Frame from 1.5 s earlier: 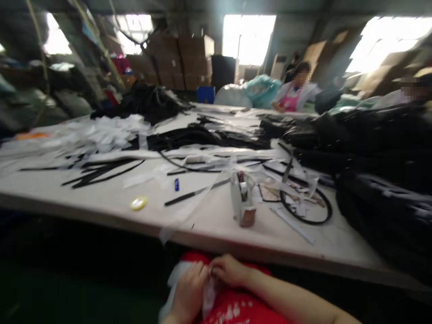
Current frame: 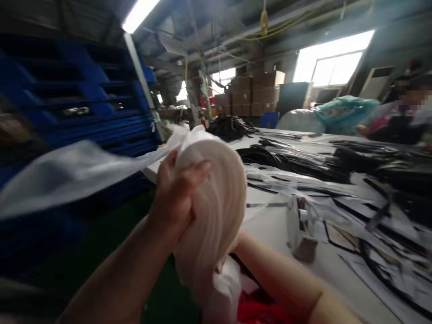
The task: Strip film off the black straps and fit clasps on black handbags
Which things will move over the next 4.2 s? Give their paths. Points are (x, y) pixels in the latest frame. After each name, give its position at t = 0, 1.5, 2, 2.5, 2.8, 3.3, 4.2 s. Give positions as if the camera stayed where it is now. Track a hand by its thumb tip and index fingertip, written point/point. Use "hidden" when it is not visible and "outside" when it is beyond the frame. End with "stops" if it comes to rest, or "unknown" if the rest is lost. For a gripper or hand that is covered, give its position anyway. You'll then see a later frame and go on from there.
roll of white wrapping film: (208, 205) hidden (179, 145) stops

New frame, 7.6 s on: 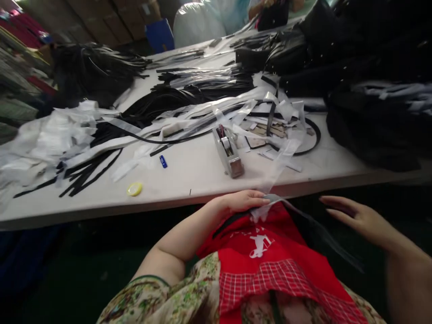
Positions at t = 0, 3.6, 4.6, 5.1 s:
black strap in film sleeve: (297, 214) (293, 192) (302, 193) (280, 175)
left hand: (273, 202)/(267, 214) (293, 180)/(304, 208) (293, 183)/(273, 190) (270, 150)/(287, 171)
right hand: (326, 208)/(321, 197) (295, 192)/(299, 175) (295, 188)/(293, 195) (294, 175)/(267, 180)

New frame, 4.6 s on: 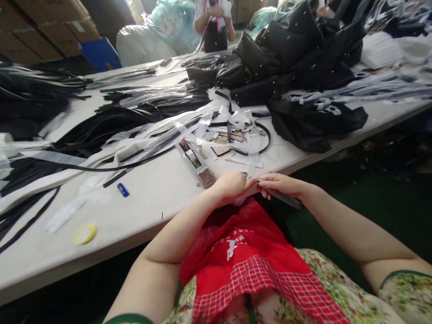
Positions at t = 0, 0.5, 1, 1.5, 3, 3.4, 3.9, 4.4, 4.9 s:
black strap in film sleeve: (265, 187) (245, 176) (250, 219) (249, 227) (236, 224) (239, 224) stops
cardboard strip: (244, 162) (244, 162) (244, 162) (244, 162) (231, 182) (252, 202) (232, 162) (227, 173) (227, 172)
left hand: (257, 180)/(244, 190) (232, 156)/(248, 171) (253, 210)/(250, 197) (251, 212)/(258, 212) (228, 206)/(240, 210) (233, 206)/(243, 209) stops
right hand: (259, 185)/(260, 191) (256, 173)/(237, 183) (249, 218)/(251, 214) (247, 224)/(245, 225) (232, 182)/(232, 178) (249, 196)/(243, 188) (236, 165)/(237, 164) (232, 175)/(233, 175) (233, 174)/(233, 174)

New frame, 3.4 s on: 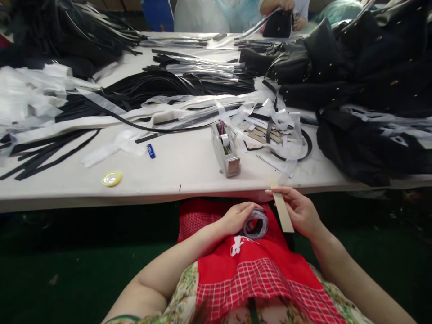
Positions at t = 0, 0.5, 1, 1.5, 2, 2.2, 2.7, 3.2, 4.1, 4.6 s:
black strap in film sleeve: (255, 224) (255, 226) (256, 225) (255, 223) (254, 224) (254, 224) (255, 227) (255, 226) (256, 223) (263, 230)
cardboard strip: (281, 209) (264, 160) (253, 170) (254, 169) (255, 163) (259, 156) (256, 157) (269, 183) (259, 217) (265, 214)
left hand: (256, 204)/(262, 211) (258, 208)/(262, 212) (258, 208)/(263, 212) (257, 207)/(263, 211) (256, 207)/(262, 210) (256, 208)/(262, 211) (257, 209)/(263, 213) (255, 205)/(262, 212) (257, 206)/(264, 211) (267, 223)/(270, 229)
right hand: (277, 201)/(272, 191) (267, 165)/(267, 164) (258, 173)/(257, 174) (258, 172)/(258, 172) (259, 165)/(260, 165) (260, 159)/(262, 153) (265, 164)/(263, 163) (276, 208)/(267, 186) (261, 222)/(260, 223) (262, 200)/(260, 211)

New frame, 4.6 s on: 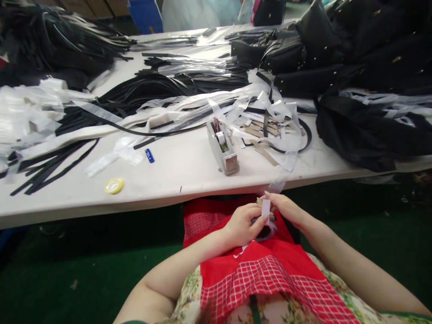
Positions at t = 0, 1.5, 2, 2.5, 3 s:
black strap in film sleeve: (265, 225) (244, 215) (242, 206) (240, 203) (235, 192)
cardboard strip: (266, 209) (252, 205) (245, 204) (241, 201) (236, 191)
left hand: (268, 218)/(271, 224) (251, 203)/(254, 205) (247, 208)/(249, 201) (243, 205)/(245, 198) (238, 195)/(238, 186)
right hand: (262, 195)/(261, 206) (266, 212)/(245, 200) (227, 150)/(230, 157) (231, 168)/(237, 173) (243, 195)/(247, 201)

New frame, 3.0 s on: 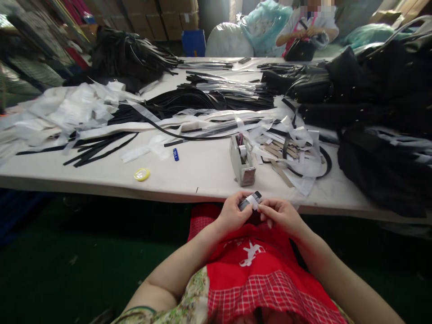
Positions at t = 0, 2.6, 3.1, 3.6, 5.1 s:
black strap in film sleeve: (250, 202) hidden hidden hidden (424, 156)
black strap in film sleeve: (206, 134) (216, 127) (218, 117) (228, 85) (130, 96)
left hand: (253, 206)/(254, 197) (204, 133)/(202, 134) (202, 119)/(198, 118) (143, 50)/(146, 68) unknown

